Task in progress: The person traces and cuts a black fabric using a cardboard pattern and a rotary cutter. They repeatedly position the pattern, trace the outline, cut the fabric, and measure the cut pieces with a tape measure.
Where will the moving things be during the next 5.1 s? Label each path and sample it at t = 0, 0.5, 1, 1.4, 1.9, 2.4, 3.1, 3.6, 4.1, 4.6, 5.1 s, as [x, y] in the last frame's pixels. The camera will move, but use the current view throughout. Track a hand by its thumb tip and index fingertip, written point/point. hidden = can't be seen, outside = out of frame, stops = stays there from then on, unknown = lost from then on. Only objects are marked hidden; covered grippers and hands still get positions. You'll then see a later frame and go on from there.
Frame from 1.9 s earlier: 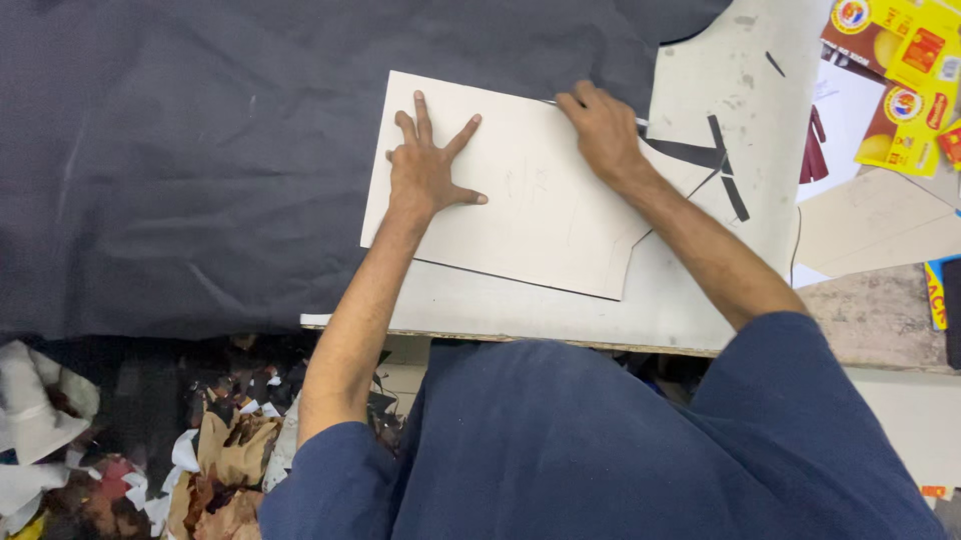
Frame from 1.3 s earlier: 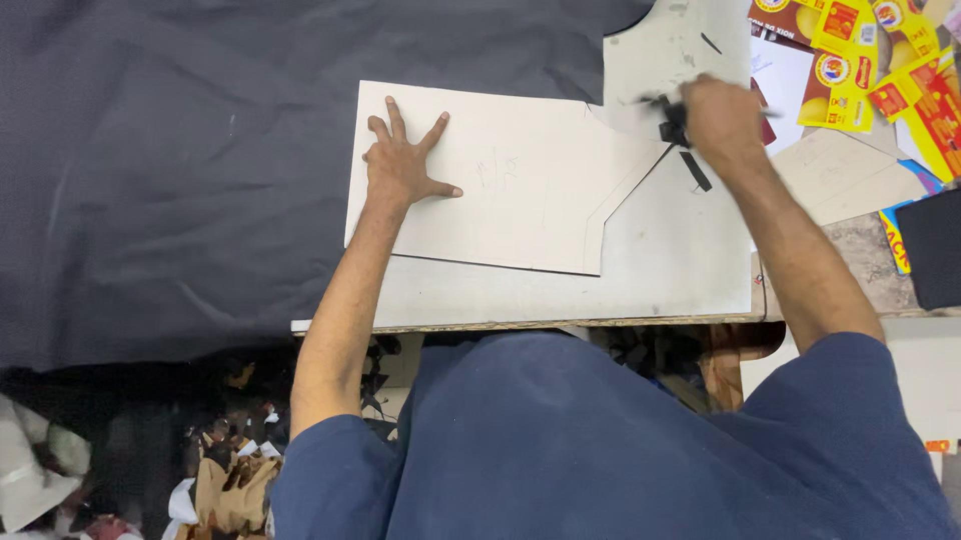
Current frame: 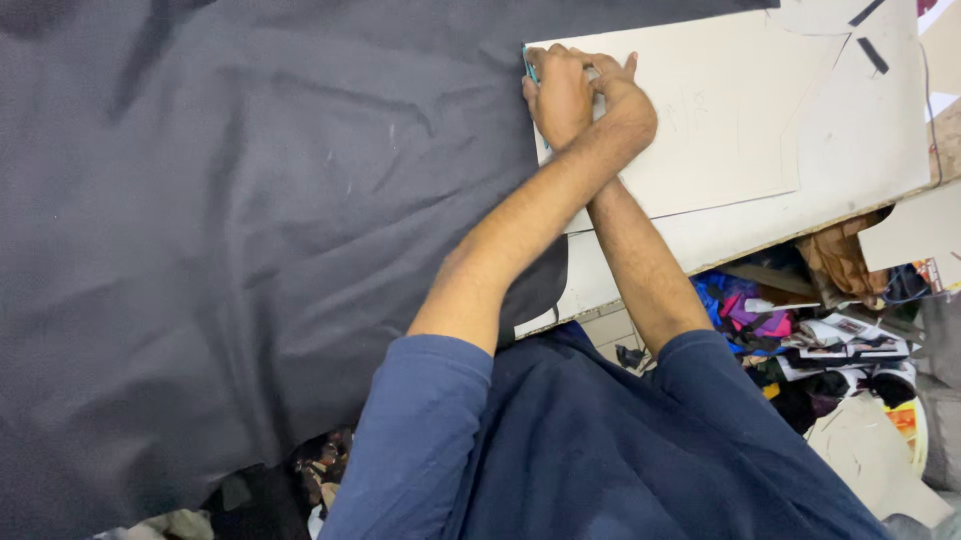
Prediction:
large beige cardboard pattern: [683, 117] [683, 117] [683, 117] [686, 122] outside outside outside outside outside outside [959, 204]
teal cutter knife: [532, 67] [550, 261] [798, 120] [886, 104] stops
large shaped black fabric panel: hidden hidden hidden hidden [606, 135] [696, 124] [636, 146] outside outside hidden hidden
left hand: [568, 135]/[620, 51] [571, 133]/[620, 54] [568, 156]/[543, 91] [555, 139]/[489, 90] [368, 61]/[313, 58] [376, 65]/[316, 66] [368, 83]/[313, 82] [372, 103]/[321, 93] [374, 98]/[324, 91] [394, 84]/[352, 65] [762, 257]/[755, 237]
right hand: [523, 73]/[526, 41] [548, 273]/[548, 254] [795, 131]/[813, 103] [717, 163]/[732, 108] [775, 65]/[803, 30] [908, 44]/[913, 25] [721, 142]/[723, 132] unknown

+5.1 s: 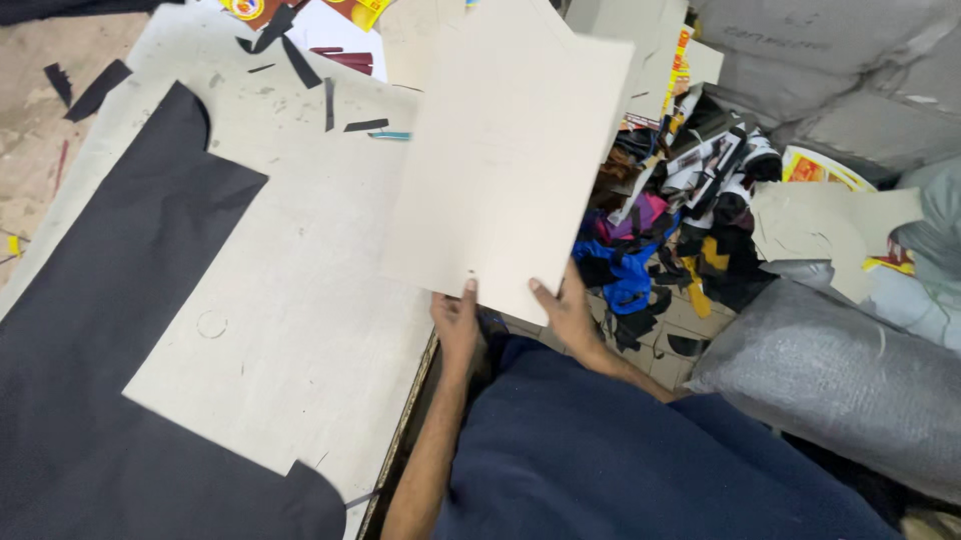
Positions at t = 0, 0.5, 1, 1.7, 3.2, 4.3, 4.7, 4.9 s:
large beige cardboard pattern: [508, 150] [684, 108] [641, 46] [590, 68] stops
yellow printed card template: [258, 8] [258, 8] [258, 8] [258, 8] outside [180, 191] [185, 195] [189, 195]
left hand: [469, 284]/[458, 271] [531, 330]/[531, 306] [536, 309]/[533, 284] [445, 299]/[436, 282] [128, 148]/[92, 147] [74, 163]/[31, 134] [246, 238]/[168, 171] [244, 243]/[170, 172]
right hand: [529, 287]/[536, 252] [664, 171]/[704, 155] [634, 118]/[651, 92] [535, 156]/[531, 136] [229, 5]/outside [135, 160]/[96, 124] [131, 161]/[88, 119] [170, 153]/[117, 125]

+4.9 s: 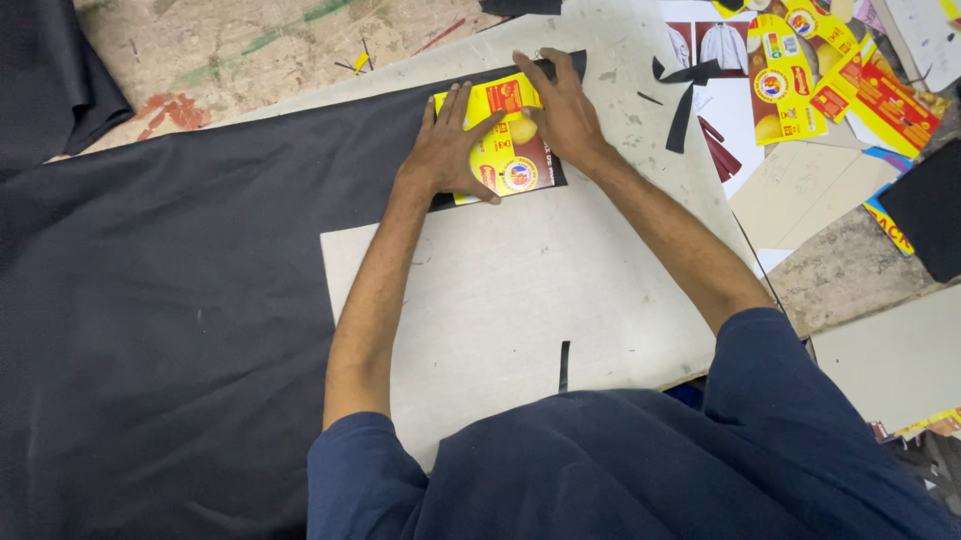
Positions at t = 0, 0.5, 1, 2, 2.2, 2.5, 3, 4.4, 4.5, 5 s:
left hand: [492, 210]/[503, 113] [485, 212]/[501, 120] [485, 206]/[499, 114] [498, 179]/[525, 100] [507, 185]/[525, 100] [516, 194]/[518, 95] [516, 178]/[504, 86] [522, 170]/[523, 101] [526, 176]/[524, 101] [526, 182]/[525, 87]
right hand: [526, 109]/[521, 60] [543, 199]/[542, 183] [545, 187]/[546, 178] [540, 79]/[567, 86] [540, 75]/[571, 83] [539, 80]/[567, 84] [547, 122]/[578, 69] [550, 203]/[551, 176] [582, 223]/[583, 194] [687, 281]/[696, 270]

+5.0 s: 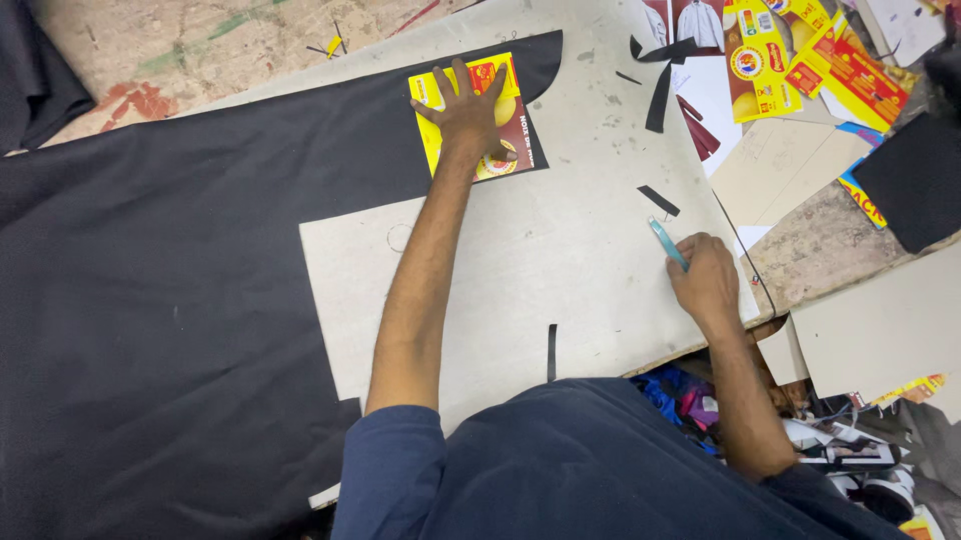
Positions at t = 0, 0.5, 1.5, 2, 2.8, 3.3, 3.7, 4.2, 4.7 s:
teal cutter knife: [671, 247] [544, 75] [509, 63] [575, 236] [481, 44] [439, 48] [504, 34] [510, 227] [331, 78]
left hand: [508, 166]/[503, 70] [515, 166]/[505, 69] [513, 152]/[508, 64] [506, 157]/[503, 55] [501, 114]/[501, 84] [506, 132]/[496, 94] [508, 159]/[500, 92] [500, 138]/[481, 58] [507, 147]/[506, 79]
right hand: [670, 260]/[678, 248] [555, 87]/[553, 76] [518, 87]/[519, 61] [568, 233]/[563, 213] [485, 49]/[465, 34] [428, 66]/[405, 55] [485, 59]/[467, 47] [524, 214]/[513, 194] [388, 81]/[387, 50]

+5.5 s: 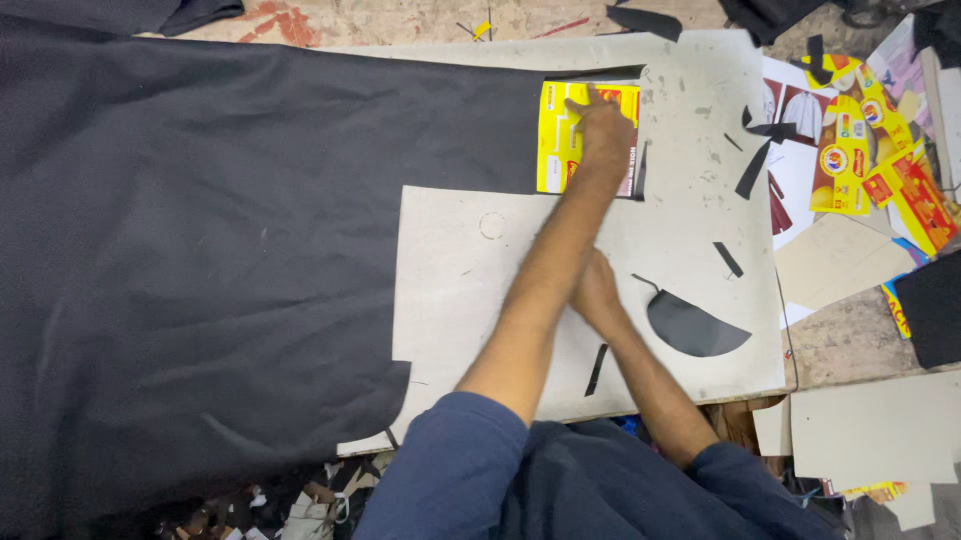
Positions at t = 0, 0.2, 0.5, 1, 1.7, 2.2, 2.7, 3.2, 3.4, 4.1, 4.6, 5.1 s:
teal cutter knife: [625, 159] [641, 173] [630, 152] [632, 143] [641, 133] [561, 160] [532, 137] [533, 135] [534, 132] [531, 131] [565, 88] [454, 65]
yellow printed card template: [587, 138] [589, 139] [593, 140] [612, 127] [488, 131] [486, 130] [490, 132] [486, 132] stops
square black fabric piece: hidden hidden hidden [611, 183] [590, 143] [646, 143] stops
left hand: [603, 130]/[608, 88] [583, 165]/[564, 118] [569, 141]/[534, 101] [562, 137]/[550, 81] [452, 123]/[428, 82] [452, 122]/[426, 80] [451, 123]/[422, 85] [428, 165]/[421, 137] [426, 186]/[426, 155] [451, 157]/[443, 129] [478, 126]/[507, 95] [502, 124]/[503, 99]
right hand: [561, 262]/[565, 245] [622, 180]/[632, 160] [598, 160]/[626, 124] [602, 150]/[628, 123] [621, 145]/[642, 132] [550, 160]/[552, 137] [514, 152]/[526, 109] [510, 152]/[526, 107] [510, 152]/[526, 108] [508, 152]/[524, 106] [542, 101]/[542, 69] [450, 64]/[434, 53]

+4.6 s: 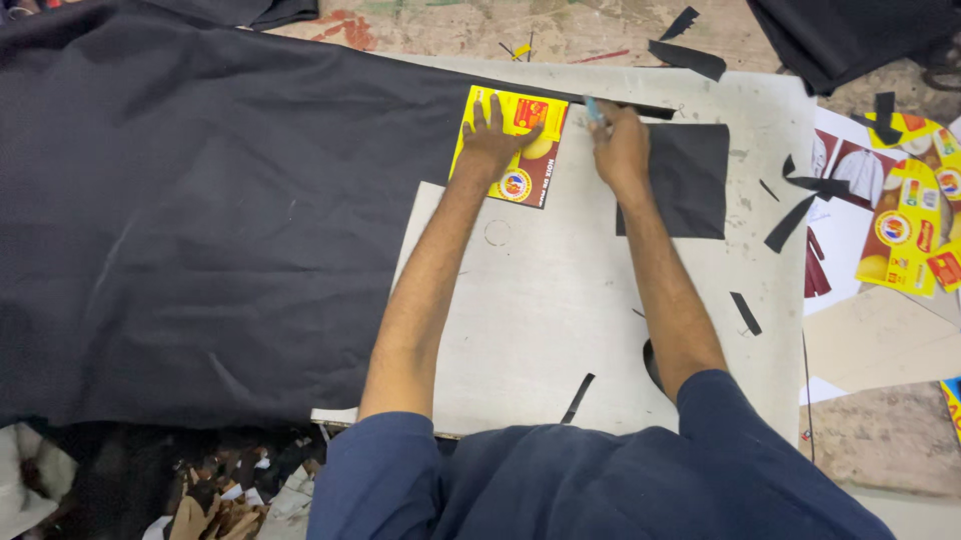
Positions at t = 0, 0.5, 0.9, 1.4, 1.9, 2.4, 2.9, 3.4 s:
teal cutter knife: [596, 116] [488, 81] [546, 93] [590, 185] [457, 101] [457, 105] [466, 266] [461, 289]
left hand: [514, 145]/[547, 119] [538, 146]/[545, 123] [528, 146]/[547, 125] [524, 138]/[555, 108] [537, 170]/[574, 136] [542, 178]/[577, 137] [530, 150]/[571, 75] [506, 128]/[524, 71]
right hand: [574, 126]/[579, 96] [487, 81]/[474, 69] [531, 97]/[518, 80] [592, 207]/[583, 186] [475, 96]/[491, 72] [481, 95]/[499, 74] [471, 275]/[481, 255] [568, 296]/[579, 266]

